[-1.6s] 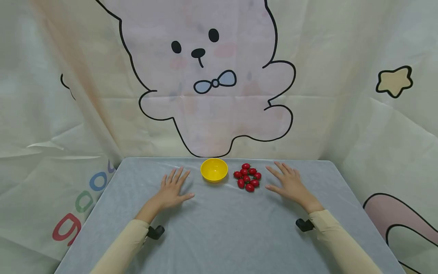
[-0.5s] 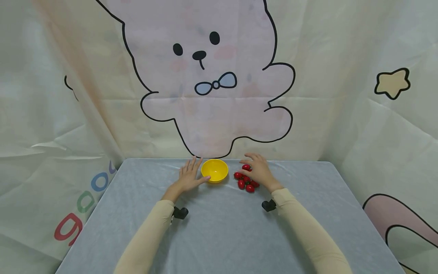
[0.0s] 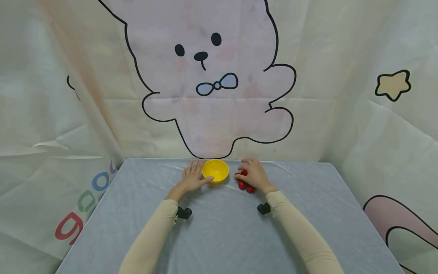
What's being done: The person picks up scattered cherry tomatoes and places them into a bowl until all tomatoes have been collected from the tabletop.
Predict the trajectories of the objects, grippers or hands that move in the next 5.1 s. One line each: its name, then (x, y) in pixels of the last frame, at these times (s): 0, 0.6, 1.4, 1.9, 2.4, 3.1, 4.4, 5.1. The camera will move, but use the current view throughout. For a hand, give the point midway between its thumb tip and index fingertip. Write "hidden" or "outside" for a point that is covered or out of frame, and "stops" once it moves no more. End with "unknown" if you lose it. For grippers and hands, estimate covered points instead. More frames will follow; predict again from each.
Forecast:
red cherry tomato: (237, 175) (238, 175) (237, 174) (237, 169) (236, 165) (223, 164) (215, 168) (215, 170)
right hand: (239, 174) (240, 177) (240, 175) (240, 172) (238, 166) (225, 165) (217, 169) (217, 171)

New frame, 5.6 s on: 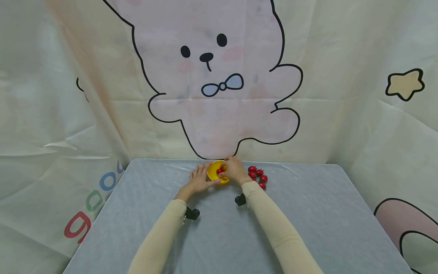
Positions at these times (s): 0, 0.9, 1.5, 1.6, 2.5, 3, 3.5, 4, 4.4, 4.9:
right hand: (222, 173) (227, 164) (245, 159) (247, 159) (256, 163) (256, 167) stops

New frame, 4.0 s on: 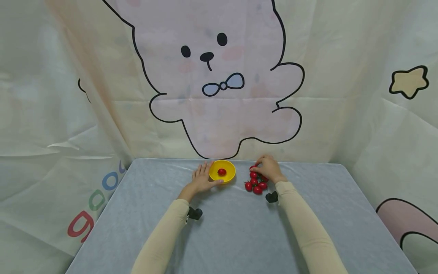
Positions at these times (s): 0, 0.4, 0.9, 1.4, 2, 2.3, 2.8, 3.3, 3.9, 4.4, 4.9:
red cherry tomato: (253, 168) (253, 168) (253, 168) (254, 163) (252, 159) (248, 159) (242, 158) (238, 158) (233, 160) (230, 162) (227, 167)
right hand: (257, 169) (257, 169) (257, 169) (257, 165) (255, 160) (251, 160) (245, 160) (240, 160) (236, 162) (232, 165) (230, 169)

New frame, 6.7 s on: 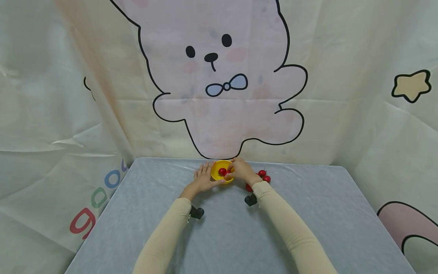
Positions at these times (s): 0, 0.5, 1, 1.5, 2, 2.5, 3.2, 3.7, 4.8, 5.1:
red cherry tomato: (255, 176) (255, 176) (255, 176) (255, 176) (255, 176) (255, 176) (255, 176) (255, 176) (253, 166) (250, 164)
right hand: (230, 176) (229, 176) (230, 172) (239, 165) (252, 164) (258, 169) (259, 176) (259, 178) (256, 168) (253, 165)

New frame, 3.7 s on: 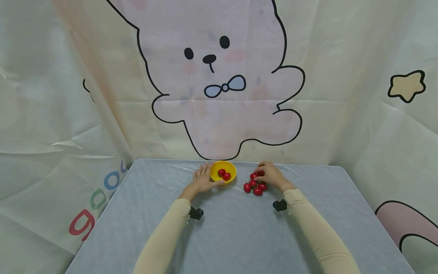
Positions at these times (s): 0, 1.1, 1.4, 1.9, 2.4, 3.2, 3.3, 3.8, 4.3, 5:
red cherry tomato: (254, 176) (252, 166) (248, 164) (240, 163) (232, 163) (224, 168) (223, 169) (221, 171) (219, 173) (219, 175)
right hand: (258, 178) (255, 168) (251, 166) (243, 164) (234, 165) (226, 169) (226, 169) (223, 172) (222, 173) (222, 176)

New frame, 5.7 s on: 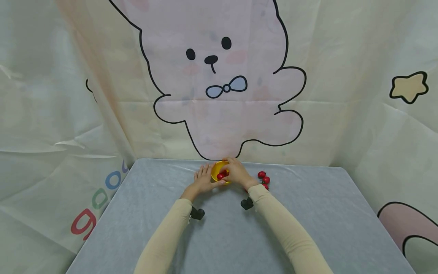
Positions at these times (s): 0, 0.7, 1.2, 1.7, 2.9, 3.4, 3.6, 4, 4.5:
right hand: (223, 177) (225, 171) (239, 166) (256, 164) (264, 174) (264, 176) (264, 176) (265, 174) (264, 170)

